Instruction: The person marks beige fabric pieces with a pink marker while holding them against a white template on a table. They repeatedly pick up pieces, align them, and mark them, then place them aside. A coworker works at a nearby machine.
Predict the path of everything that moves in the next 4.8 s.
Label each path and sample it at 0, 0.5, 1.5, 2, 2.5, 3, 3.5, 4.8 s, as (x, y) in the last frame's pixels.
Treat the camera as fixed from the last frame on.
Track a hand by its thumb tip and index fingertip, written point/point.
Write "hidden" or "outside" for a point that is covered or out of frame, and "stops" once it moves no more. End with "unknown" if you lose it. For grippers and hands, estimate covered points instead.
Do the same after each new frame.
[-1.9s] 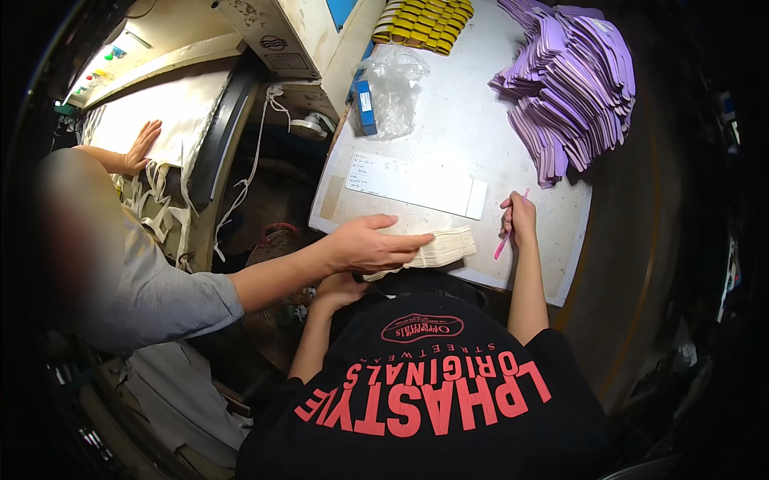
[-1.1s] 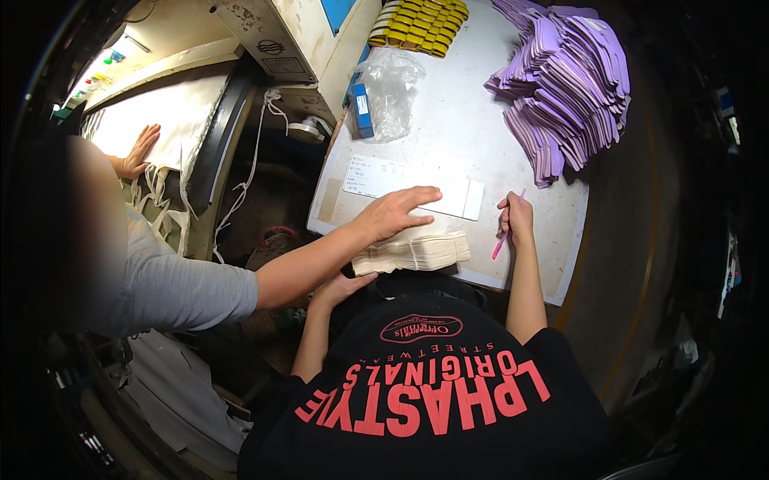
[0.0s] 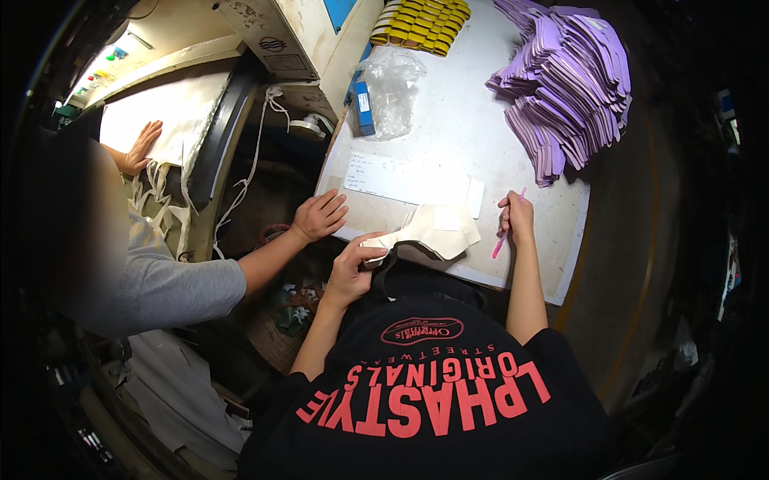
left hand: (373, 262)/(381, 247) (365, 256)/(380, 244) (408, 249)/(425, 234) (407, 246)/(424, 234) (406, 245)/(424, 234) (406, 244)/(424, 233) (406, 244)/(424, 233) (399, 237)/(392, 224)

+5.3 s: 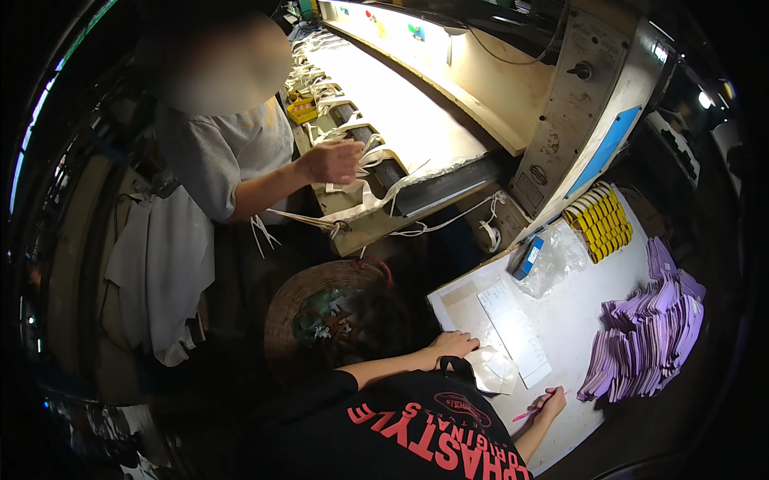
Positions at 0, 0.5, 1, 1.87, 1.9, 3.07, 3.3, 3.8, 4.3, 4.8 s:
bundle of beige fabric pieces: (490, 367) (480, 357) (461, 319) (462, 323) (463, 320) (470, 316) (469, 319) (469, 309) (462, 268) (380, 216)
left hand: (466, 361)/(474, 346) (455, 356)/(460, 344) (436, 334)/(428, 313) (444, 346)/(438, 351) (444, 344)/(437, 349) (444, 334)/(437, 323) (441, 334)/(436, 323) (442, 326)/(435, 315) (447, 312)/(443, 296) (409, 280)/(407, 276)

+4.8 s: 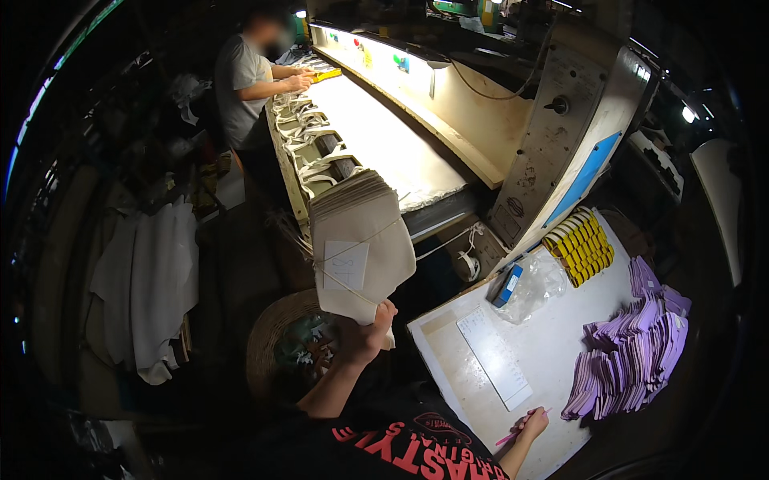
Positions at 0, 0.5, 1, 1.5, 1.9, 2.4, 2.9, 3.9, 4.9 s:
bundle of beige fabric pieces: (358, 250) (253, 275) (285, 279) (305, 287) (458, 357) (439, 353) (440, 353) (397, 372) (410, 392)
pink marker pen: (518, 431) (517, 431) (518, 430) (517, 428) (519, 430) (519, 431) (523, 426) (474, 456) (467, 462)
left hand: (386, 311)/(384, 308) (355, 316)/(334, 305) (353, 308)/(337, 303) (373, 332)/(363, 322) (430, 389)/(434, 376) (423, 379)/(413, 383) (424, 381)/(418, 384) (380, 394)/(372, 373) (387, 414)/(390, 415)
right hand: (539, 409)/(531, 413) (539, 408)/(531, 413) (540, 407)/(532, 412) (541, 406)/(531, 412) (542, 405)/(532, 411) (542, 406)/(532, 412) (542, 404)/(532, 411) (498, 437)/(486, 441) (492, 443)/(479, 447)

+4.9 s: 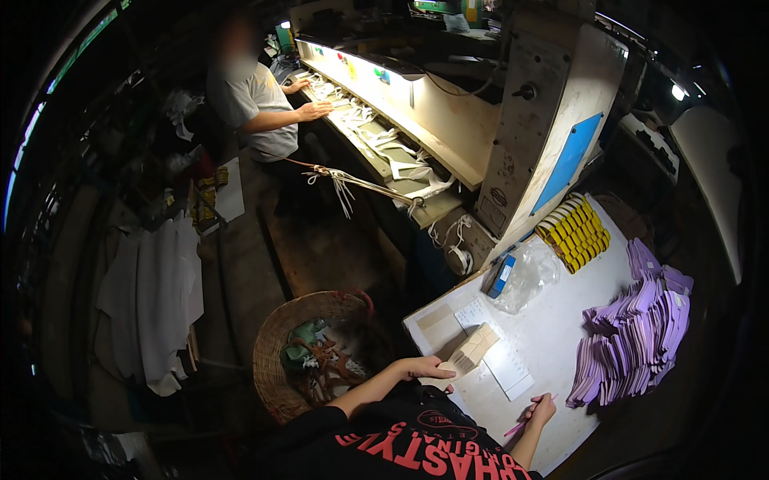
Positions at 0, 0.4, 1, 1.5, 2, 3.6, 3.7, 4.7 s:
bundle of beige fabric pieces: (470, 352) (472, 351) (475, 343) (457, 332) (463, 330) (470, 323) (471, 323) (466, 318)
pink marker pen: (526, 419) (527, 419) (529, 415) (532, 413) (541, 406) (549, 399) stops
left hand: (453, 377)/(450, 382) (455, 378)/(458, 385) (462, 379)/(466, 376) (458, 366)/(462, 364) (461, 350)/(467, 350) (474, 330)/(474, 336) (474, 332)/(474, 338) (438, 308)/(438, 304)
right hand: (546, 394)/(536, 401) (548, 393)/(537, 400) (551, 390)/(540, 398) (554, 386)/(544, 394) (558, 382)/(548, 388) (565, 375)/(554, 381) (565, 375)/(554, 381) (565, 371)/(557, 375)

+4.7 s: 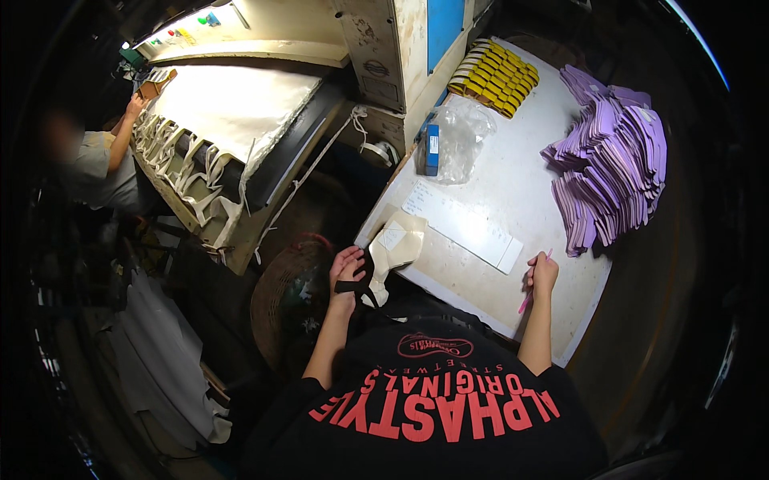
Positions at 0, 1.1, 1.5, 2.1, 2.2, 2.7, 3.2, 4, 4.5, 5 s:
bundle of beige fabric pieces: (393, 250) (403, 233) (411, 229) (417, 222) (419, 221) (417, 223) (417, 228) (416, 226) (415, 226) (407, 223)
pink marker pen: (532, 287) (538, 278) (543, 270) (544, 264) (531, 256) (426, 201) (421, 212) (425, 206) stops
left hand: (355, 256)/(356, 248) (415, 238)/(399, 206) (428, 246)/(409, 214) (429, 244)/(409, 213) (430, 243)/(410, 213) (429, 244)/(409, 213) (426, 247)/(410, 214) (427, 246)/(409, 212) (428, 246)/(409, 217) (426, 248)/(403, 223)
right hand: (540, 255)/(532, 263) (543, 245)/(535, 255) (548, 235)/(542, 245) (551, 231)/(543, 241) (547, 226)/(541, 238) (419, 204)/(426, 201) (417, 219)/(424, 212) (420, 214)/(430, 210) stops

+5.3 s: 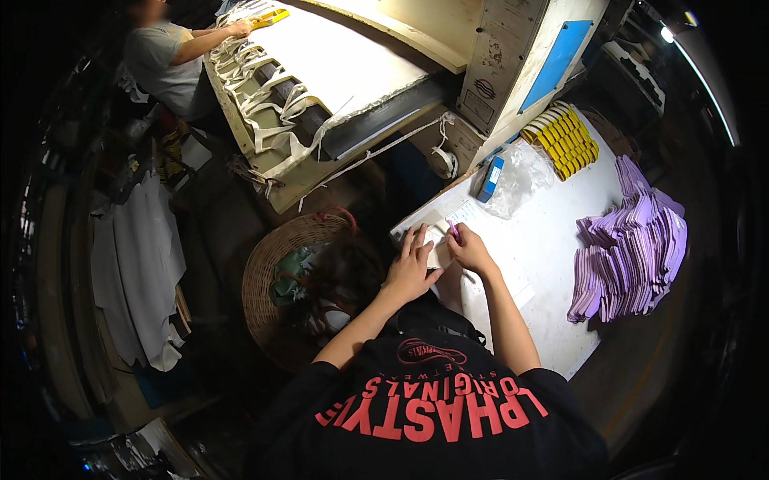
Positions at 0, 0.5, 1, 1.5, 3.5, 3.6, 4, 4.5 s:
pink marker pen: (455, 234) (449, 234) (445, 238) (465, 257) (438, 241) stops
left hand: (439, 271)/(429, 242) (417, 270)/(407, 243) (420, 268)/(411, 241) (417, 272)/(421, 241) (417, 242)/(409, 236) stops
right hand: (447, 237)/(453, 238) (446, 240)/(447, 226) (447, 244)/(440, 228) (436, 248)/(435, 228) (437, 256)/(435, 229) (438, 256)/(436, 228) (439, 247)/(437, 223) (440, 247)/(437, 222)

